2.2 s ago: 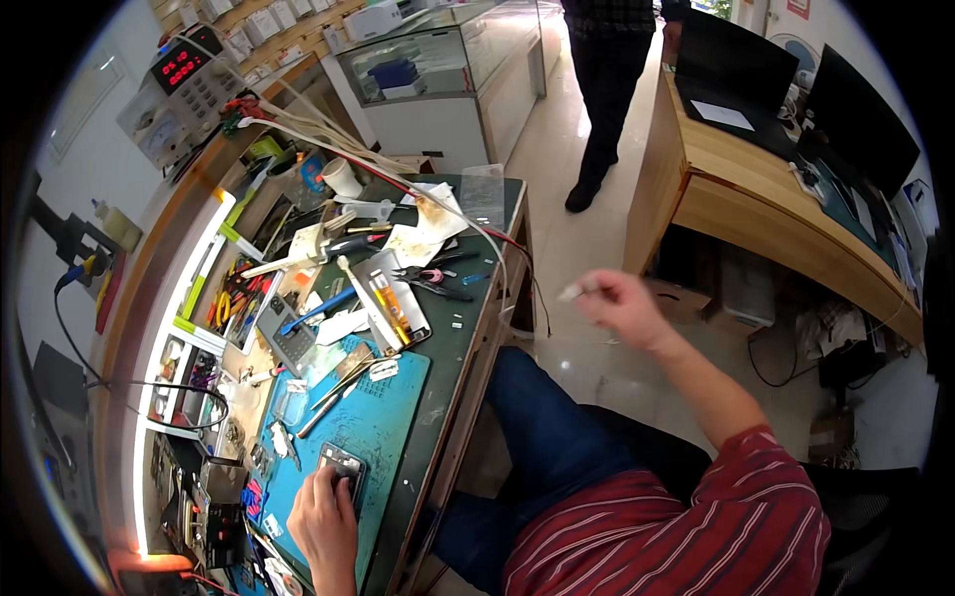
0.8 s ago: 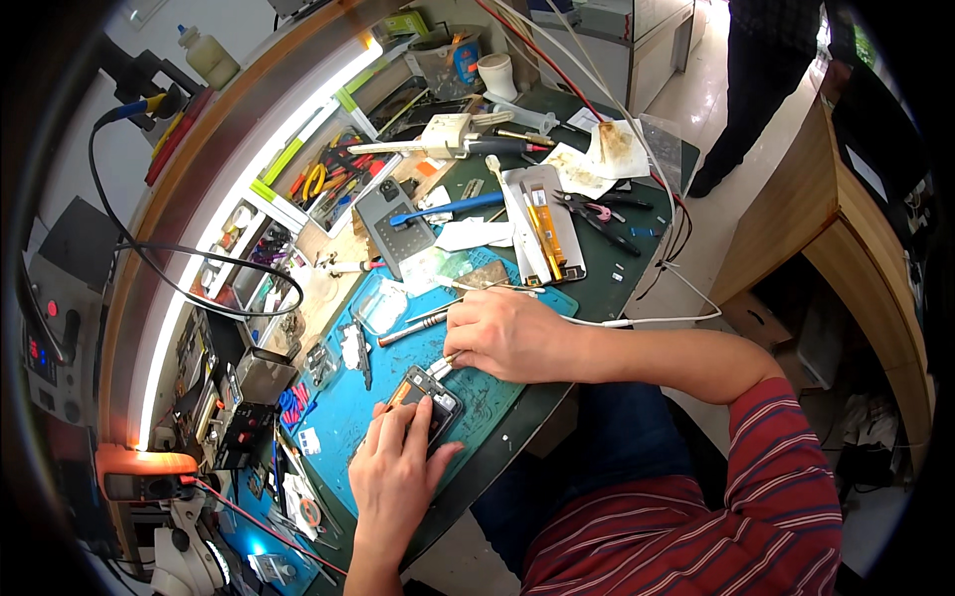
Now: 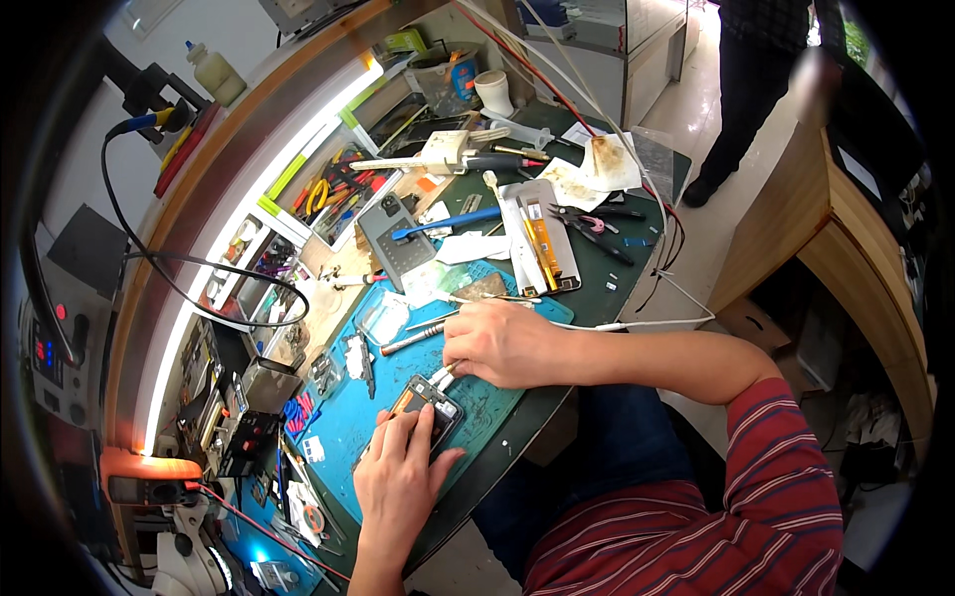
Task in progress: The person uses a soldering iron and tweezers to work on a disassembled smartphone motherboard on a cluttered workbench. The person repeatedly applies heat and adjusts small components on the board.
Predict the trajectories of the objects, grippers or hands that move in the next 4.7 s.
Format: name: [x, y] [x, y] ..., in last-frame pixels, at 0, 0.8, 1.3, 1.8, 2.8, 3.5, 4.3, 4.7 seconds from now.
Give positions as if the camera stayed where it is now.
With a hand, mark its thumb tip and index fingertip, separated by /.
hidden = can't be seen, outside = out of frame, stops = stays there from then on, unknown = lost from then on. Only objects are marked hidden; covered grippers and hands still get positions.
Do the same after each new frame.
white charging cable: [657, 323] [678, 323] [699, 347] [697, 349] [694, 356] [655, 302] [378, 234] [378, 234]
precision screwdriver: [415, 340] [415, 340] [415, 340] [415, 340] [415, 340] [415, 340] [391, 261] [396, 263]
left hand: [453, 455]/[429, 410] [462, 450]/[428, 411] [454, 444]/[429, 413] [452, 441]/[428, 414] [454, 438]/[430, 412] [472, 442]/[442, 423] [443, 434]/[426, 414] [424, 430]/[412, 417]
right hand: [458, 376]/[459, 367] [453, 379]/[448, 370] [460, 370]/[435, 352] [462, 369]/[437, 352] [465, 359]/[464, 352] [725, 263]/[727, 250] [400, 259]/[375, 221] [402, 259]/[381, 220]

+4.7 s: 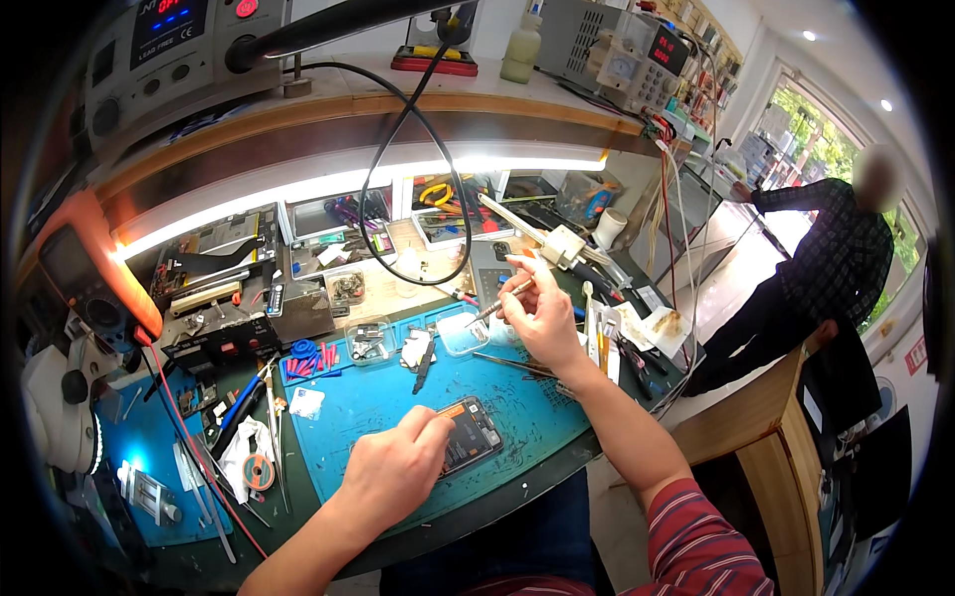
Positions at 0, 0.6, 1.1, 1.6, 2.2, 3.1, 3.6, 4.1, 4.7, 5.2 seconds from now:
disassembled smartphone: [445, 443] [449, 445] [448, 444] [448, 443] [445, 442] [426, 443] [426, 442] [425, 441] [443, 439] [446, 444]
precision screwdriver: [504, 299] [491, 380] [499, 393] [491, 396] [492, 378] [484, 365] [481, 372] [503, 317] [492, 358] [497, 384]
left hand: [445, 445]/[444, 428] [452, 432]/[447, 422] [448, 426]/[437, 422] [453, 433]/[442, 417] [452, 436]/[444, 402] [487, 489]/[474, 427] [494, 492]/[474, 427] [493, 480]/[470, 425] [445, 426]/[438, 397] [447, 424]/[441, 423]
right hand: [504, 299]/[509, 259] [489, 382]/[482, 324] [490, 400]/[481, 345] [481, 402]/[479, 350] [490, 378]/[484, 324] [473, 375]/[462, 313] [471, 377]/[457, 310] [502, 311]/[511, 264] [494, 350]/[504, 288] [490, 385]/[493, 318]

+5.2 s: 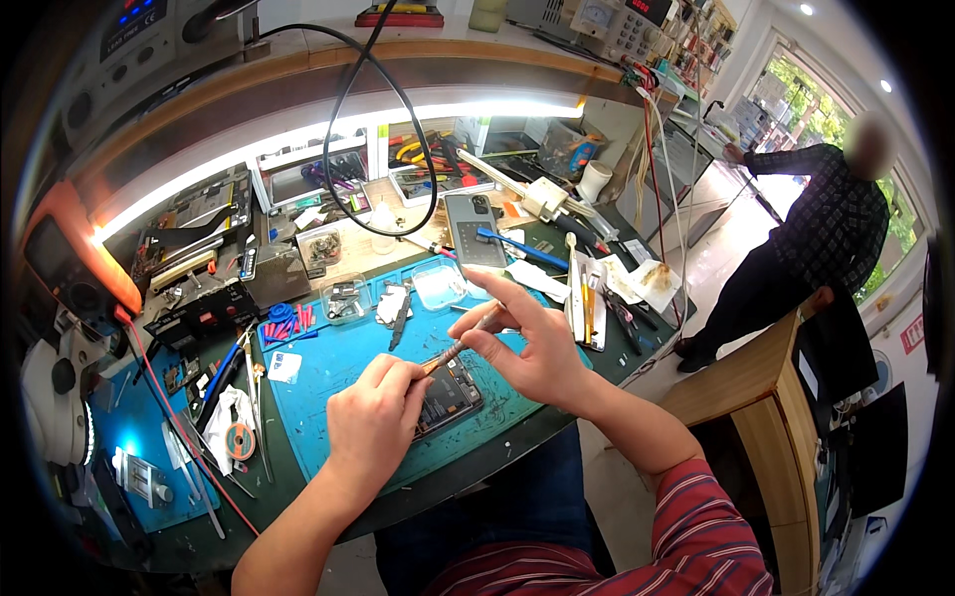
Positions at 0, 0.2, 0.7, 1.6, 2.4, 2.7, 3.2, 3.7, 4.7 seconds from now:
disassembled smartphone: [425, 402] [426, 402] [420, 398] [421, 398] [404, 400] [405, 400] [404, 398] [422, 407] [417, 399]
precision screwdriver: [470, 335] [468, 345] [490, 350] [486, 354] [483, 354] [485, 306] [482, 262] [479, 343] [507, 368]
left hand: [425, 382]/[419, 381] [427, 385]/[418, 381] [438, 397]/[430, 373] [433, 404]/[434, 379] [440, 417]/[451, 390] [435, 416]/[457, 390] [430, 399]/[447, 386] [437, 388]/[431, 372] [438, 406]/[432, 367]
right hand: [465, 338]/[465, 266] [461, 353]/[454, 283] [485, 355]/[476, 293] [484, 360]/[463, 301] [482, 363]/[454, 300] [488, 307]/[477, 247] [488, 256]/[491, 215] [476, 348]/[468, 285] [500, 373]/[489, 319]

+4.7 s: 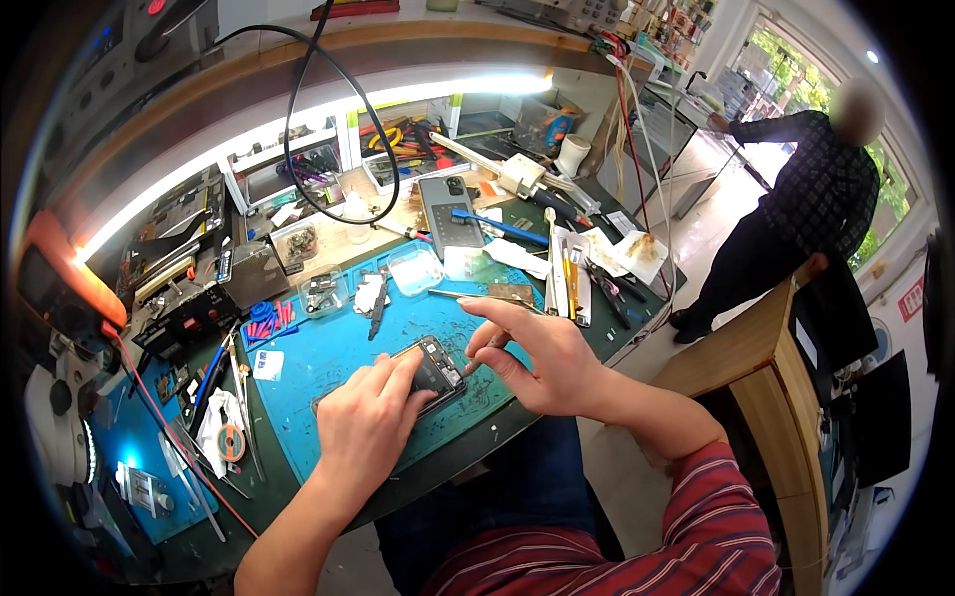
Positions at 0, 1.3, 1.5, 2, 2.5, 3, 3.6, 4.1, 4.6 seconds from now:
precision screwdriver: [486, 350] [466, 363] [466, 360] [465, 233] [459, 238] [457, 314] [467, 323] [464, 330] [467, 341]
left hand: [423, 393]/[413, 354] [415, 401]/[439, 370] [414, 403]/[443, 369] [417, 405]/[442, 371] [424, 405]/[444, 373] [423, 378]/[410, 351] [419, 372]/[408, 365] [419, 371]/[406, 369] [407, 379]/[411, 352]
right hand: [480, 356]/[463, 301] [470, 378]/[440, 318] [465, 382]/[432, 311] [471, 230]/[472, 186] [461, 232]/[461, 192] [457, 307]/[455, 243] [461, 326]/[456, 263] [458, 336]/[443, 273] [463, 349]/[448, 282]

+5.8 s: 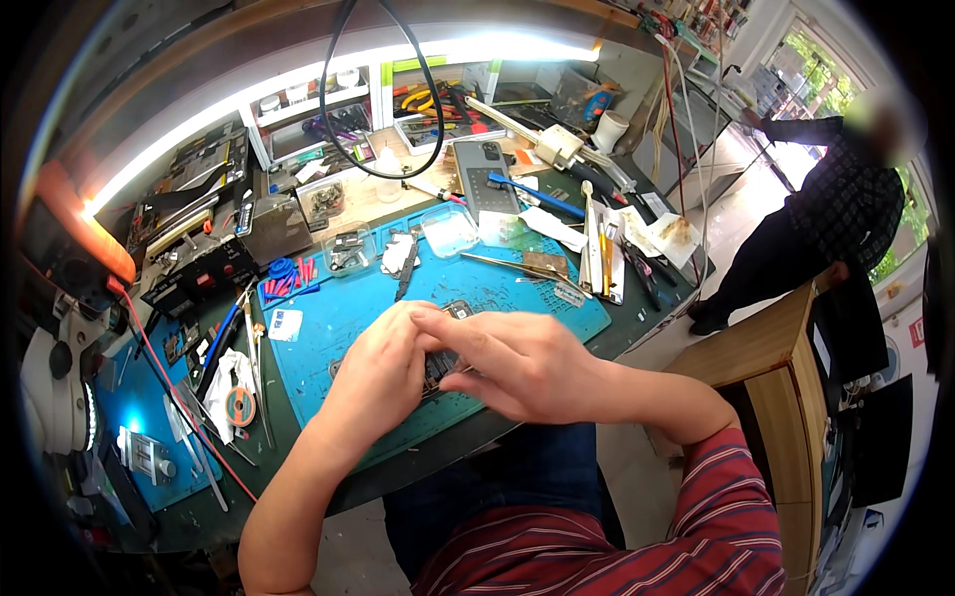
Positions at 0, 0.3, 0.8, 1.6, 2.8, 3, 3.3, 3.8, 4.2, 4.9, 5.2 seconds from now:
precision screwdriver: [455, 365] [452, 361] [450, 360] [504, 212] [500, 291] [496, 297] [492, 300] [523, 315] [513, 323] [517, 314] [517, 313]
left hand: [427, 342]/[438, 325] [424, 340]/[435, 325] [424, 343]/[432, 323] [427, 346]/[443, 327] [445, 337]/[439, 329] [449, 340]/[440, 333] [452, 344]/[445, 330] [459, 368]/[465, 339] [459, 368]/[462, 340] [481, 408]/[467, 341] [485, 410]/[467, 342]
right hand: [451, 384]/[416, 311] [451, 377]/[416, 306] [449, 375]/[409, 308] [511, 208]/[519, 172] [495, 293]/[495, 222] [488, 309]/[480, 234] [481, 310]/[468, 236] [519, 310]/[501, 245] [511, 332]/[479, 275] [508, 326]/[484, 260] [510, 331]/[483, 262]

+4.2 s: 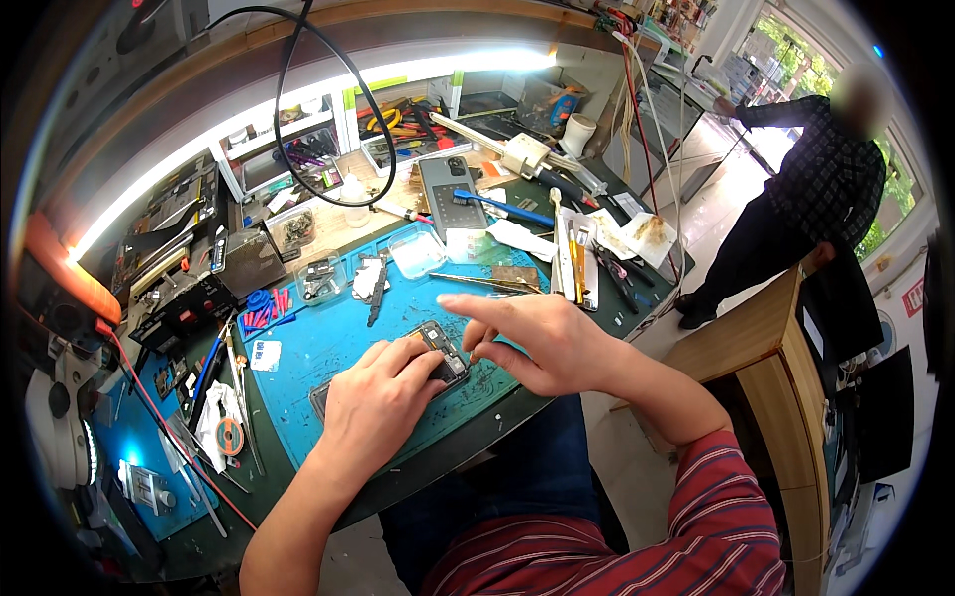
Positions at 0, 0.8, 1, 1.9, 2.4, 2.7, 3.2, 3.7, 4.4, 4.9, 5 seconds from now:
precision screwdriver: [482, 341] [485, 332] [486, 331] [477, 342] [463, 222] [462, 240] [452, 309] [444, 328] [457, 299] [443, 299] [446, 285]
left hand: [437, 387]/[437, 359] [462, 425]/[442, 360] [466, 426]/[442, 361] [462, 417]/[440, 362] [457, 401]/[439, 362] [420, 367]/[412, 349] [418, 355]/[403, 351] [422, 357]/[404, 356] [436, 377]/[412, 332] [450, 405]/[434, 356] [451, 406]/[433, 358]
right hand: [483, 349]/[442, 297] [479, 344]/[446, 282] [482, 348]/[447, 283] [478, 333]/[440, 265] [467, 214]/[471, 173] [473, 230]/[478, 178] [450, 312]/[438, 241] [445, 339]/[413, 281] [459, 300]/[441, 237] [440, 306]/[414, 241] [436, 301]/[413, 230]

